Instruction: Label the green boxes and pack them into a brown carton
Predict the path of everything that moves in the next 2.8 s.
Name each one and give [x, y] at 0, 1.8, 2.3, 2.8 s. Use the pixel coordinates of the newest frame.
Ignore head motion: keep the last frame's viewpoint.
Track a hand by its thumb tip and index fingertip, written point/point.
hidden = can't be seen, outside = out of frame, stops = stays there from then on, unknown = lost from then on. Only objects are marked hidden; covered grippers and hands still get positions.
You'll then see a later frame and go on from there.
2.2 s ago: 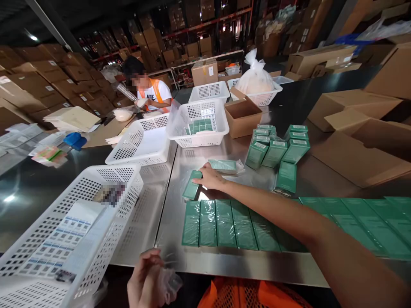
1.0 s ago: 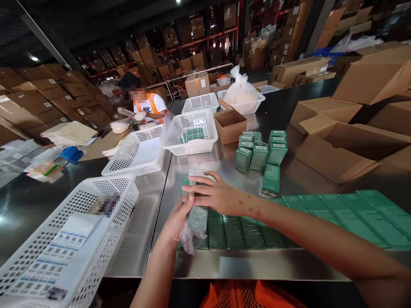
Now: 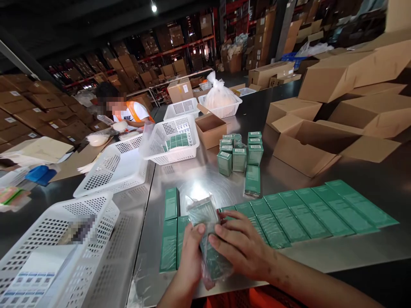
green box: [209, 237] [263, 209] [271, 209] [236, 267]
right hand: [222, 244]/[206, 240] [268, 224]/[276, 205] [276, 222]/[284, 206] [257, 282]/[242, 255]

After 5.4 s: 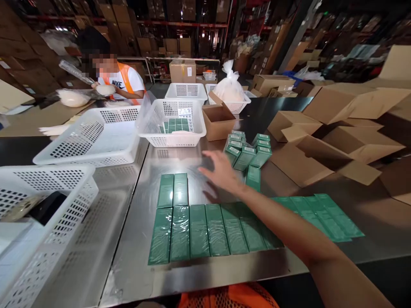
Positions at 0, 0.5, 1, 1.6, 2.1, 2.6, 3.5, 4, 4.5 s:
green box: [231, 155] [218, 165] [200, 183] [198, 187] stops
green box: [253, 178] [253, 178] [253, 178] [253, 178] [257, 180] [238, 172] [210, 188] stops
green box: [244, 158] [244, 158] [244, 158] [244, 158] [244, 158] [244, 158] [248, 159] [228, 183] [226, 181]
right hand: [202, 167]/[204, 152] [227, 163]/[224, 150] [203, 196]/[211, 191] [197, 217]/[195, 188] [246, 183]/[253, 170] [238, 182]/[235, 164] [254, 158]/[249, 140] [231, 187]/[233, 185] [224, 185]/[229, 173]

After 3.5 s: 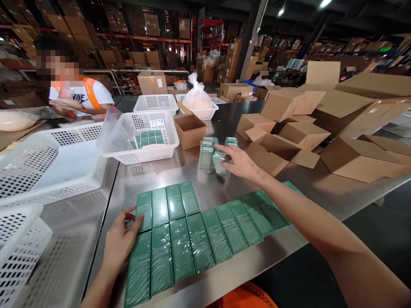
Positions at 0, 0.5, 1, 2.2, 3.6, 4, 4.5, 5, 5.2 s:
green box: [220, 163] [206, 189] [204, 187] [202, 193] stops
green box: [233, 157] [233, 157] [233, 157] [223, 178] [215, 190] stops
green box: [231, 145] [231, 145] [231, 145] [231, 145] [230, 153] [229, 180] [225, 185] stops
green box: [231, 139] [231, 139] [231, 139] [231, 139] [231, 139] [231, 139] [231, 139] [233, 149] [234, 156]
right hand: [225, 161]/[218, 144] [209, 192]/[211, 189] [202, 192]/[206, 179] [235, 176]/[227, 170] [233, 154]/[223, 143] [233, 180]/[238, 180] [226, 193]/[232, 192] [231, 149]/[226, 140] [237, 156]/[240, 157]

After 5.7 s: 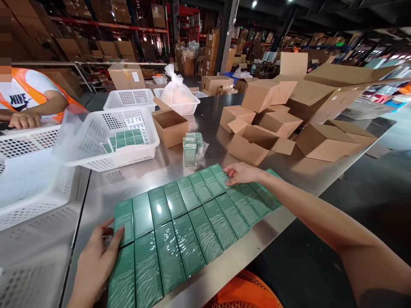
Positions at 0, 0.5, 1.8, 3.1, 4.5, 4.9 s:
green box: [189, 154] [189, 154] [191, 154] [226, 224] [242, 175] [242, 175]
green box: [189, 140] [189, 140] [189, 140] [189, 140] [191, 148] [192, 159]
crumpled clear plastic bags: hidden hidden [91, 278] hidden hidden outside
left hand: [120, 226]/[114, 224] [120, 225]/[114, 223] [89, 230]/[87, 226] [247, 232]/[232, 226] unknown
right hand: [225, 184]/[222, 173] [234, 215]/[213, 175] [196, 160]/[190, 150] [255, 239]/[243, 222] [199, 147]/[195, 132] [203, 163]/[201, 147]

